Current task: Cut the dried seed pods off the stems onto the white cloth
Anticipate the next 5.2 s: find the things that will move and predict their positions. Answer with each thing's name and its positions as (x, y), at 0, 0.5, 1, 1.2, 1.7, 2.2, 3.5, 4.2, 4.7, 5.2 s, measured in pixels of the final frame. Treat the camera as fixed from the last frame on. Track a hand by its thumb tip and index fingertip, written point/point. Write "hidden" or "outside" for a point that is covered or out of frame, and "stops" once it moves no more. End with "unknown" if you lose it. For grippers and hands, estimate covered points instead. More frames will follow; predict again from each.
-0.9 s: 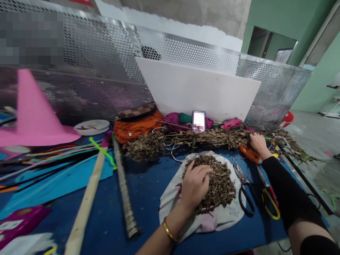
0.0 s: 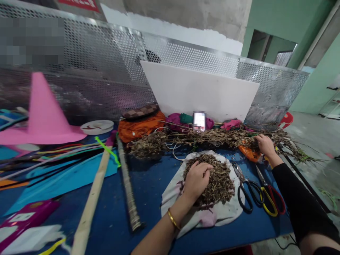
dried stem with seed pods: hidden (233, 144) (230, 148) (230, 147) (223, 143) (216, 142) (205, 152) (228, 159) (196, 131) (159, 120)
left hand: (207, 170)/(213, 170) (239, 152)/(238, 147) (224, 155)/(223, 156) (223, 154)/(222, 156) (218, 145)/(218, 148) (201, 142)/(198, 149) (157, 179)/(158, 185) (186, 173)/(190, 169) (235, 182)/(238, 171) (245, 173)/(247, 177)
right hand: (259, 141)/(254, 138) (243, 149)/(240, 146) (252, 147)/(246, 140) (259, 148)/(254, 146) (261, 145)/(253, 138) (260, 146)/(253, 138) (249, 131)/(246, 130) (280, 144)/(276, 143) (263, 145)/(261, 147) (243, 154)/(243, 154)

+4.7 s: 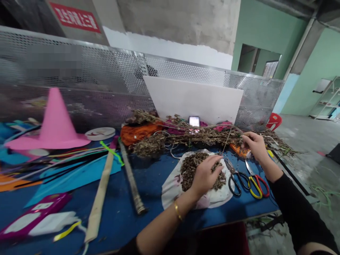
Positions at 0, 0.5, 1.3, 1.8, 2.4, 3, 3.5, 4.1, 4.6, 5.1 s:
dried stem with seed pods: (189, 128) (159, 119) (173, 135) (189, 140) (200, 154) (202, 158) (199, 159) (196, 154) (199, 153) (204, 156)
left hand: (221, 167)/(224, 158) (230, 160)/(232, 164) (216, 153)/(217, 157) (198, 142)/(197, 139) (204, 159)/(200, 161) (205, 166)/(201, 166) (200, 164)/(198, 167) (196, 155)/(197, 159) (197, 157)/(198, 159) (201, 160)/(202, 162)
right hand: (242, 137)/(242, 139) (226, 142)/(226, 144) (219, 151)/(220, 153) (226, 152)/(228, 155) (239, 163)/(241, 167) (246, 165)/(249, 169) (245, 164)/(248, 167) (236, 178)/(238, 183) (241, 194)/(234, 190) (258, 172)/(257, 169)

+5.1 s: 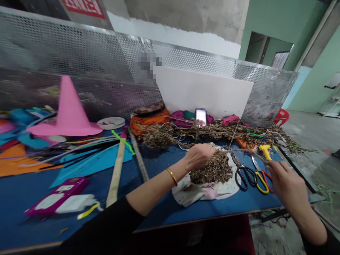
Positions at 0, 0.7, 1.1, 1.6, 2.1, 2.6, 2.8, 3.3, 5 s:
dried stem with seed pods: (212, 149) (203, 147) (188, 154) (183, 160) (181, 160) (180, 159) (183, 157) (184, 159) (183, 165)
left hand: (209, 153)/(210, 155) (204, 147)/(202, 150) (214, 154)/(212, 157) (210, 160)/(209, 163) (212, 158)/(209, 161) (212, 155)/(214, 150) (218, 162)/(216, 151) (212, 156)/(215, 147) (209, 157)/(211, 153)
right hand: (269, 168)/(267, 165) (264, 161)/(264, 165) (276, 126)/(274, 125) (253, 117)/(252, 117) (245, 121)/(245, 117) (207, 165)/(208, 153) (211, 160)/(210, 156) (217, 157)/(216, 155) (219, 154)/(216, 151)

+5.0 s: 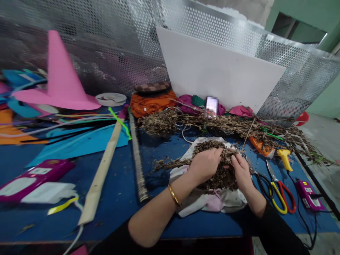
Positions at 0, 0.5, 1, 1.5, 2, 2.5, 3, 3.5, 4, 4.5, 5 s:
dried stem with seed pods: (186, 162) (185, 164) (184, 159) (185, 164) (184, 165) (186, 164) (206, 150) (216, 148) (220, 142) (215, 145) (215, 141)
left hand: (219, 157)/(221, 152) (222, 160)/(221, 153) (218, 156)/(216, 158) (219, 160)/(218, 160) (219, 159)/(217, 161) (220, 163)/(217, 165) (207, 149)/(207, 147) (211, 145)/(212, 148) (215, 143)/(220, 144) (223, 151)/(226, 154) (215, 150)/(216, 147)
right hand: (231, 157)/(228, 151) (235, 157)/(229, 154) (244, 154)/(248, 144) (244, 155)/(251, 143) (232, 159)/(241, 143) (225, 166)/(218, 152) (232, 159)/(230, 154) (230, 160)/(228, 157) (232, 157)/(230, 159) (220, 169)/(221, 159) (231, 159)/(230, 154)

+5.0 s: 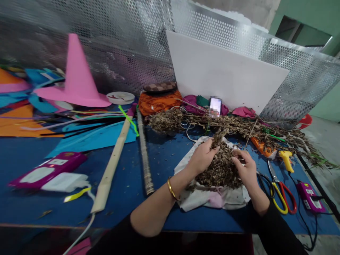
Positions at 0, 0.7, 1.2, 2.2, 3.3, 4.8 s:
black-handled scissors: (262, 181) (262, 181) (262, 181) (255, 175) (259, 143) (262, 121)
dried stem with seed pods: (218, 140) (229, 155) (228, 158) hidden hidden hidden
left hand: (219, 148)/(219, 146) (225, 159)/(224, 159) (224, 161)/(229, 157) (219, 154)/(223, 152) (217, 153)/(220, 150) (219, 156)/(221, 154)
right hand: (234, 158)/(233, 153) (233, 156)/(233, 148) (230, 161)/(227, 158) (261, 185)/(260, 172) (256, 144)/(252, 142) (271, 109)/(269, 110)

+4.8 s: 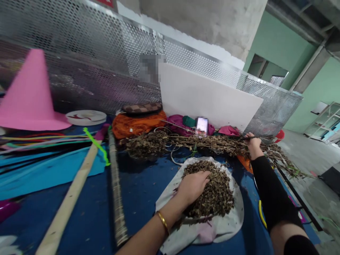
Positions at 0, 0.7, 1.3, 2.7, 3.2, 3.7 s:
black-handled scissors: (246, 140) (230, 181) (231, 182) (224, 185) (224, 185) (229, 187)
left hand: (208, 179)/(210, 175) (205, 174)/(207, 170) (208, 176)/(209, 174) (206, 180)/(206, 183) (207, 181)/(207, 185) (204, 174)/(205, 174)
right hand: (252, 128)/(251, 129) (226, 188)/(225, 178) (223, 188)/(225, 182) (226, 190)/(224, 188) (226, 190)/(223, 185) (227, 189)/(224, 183)

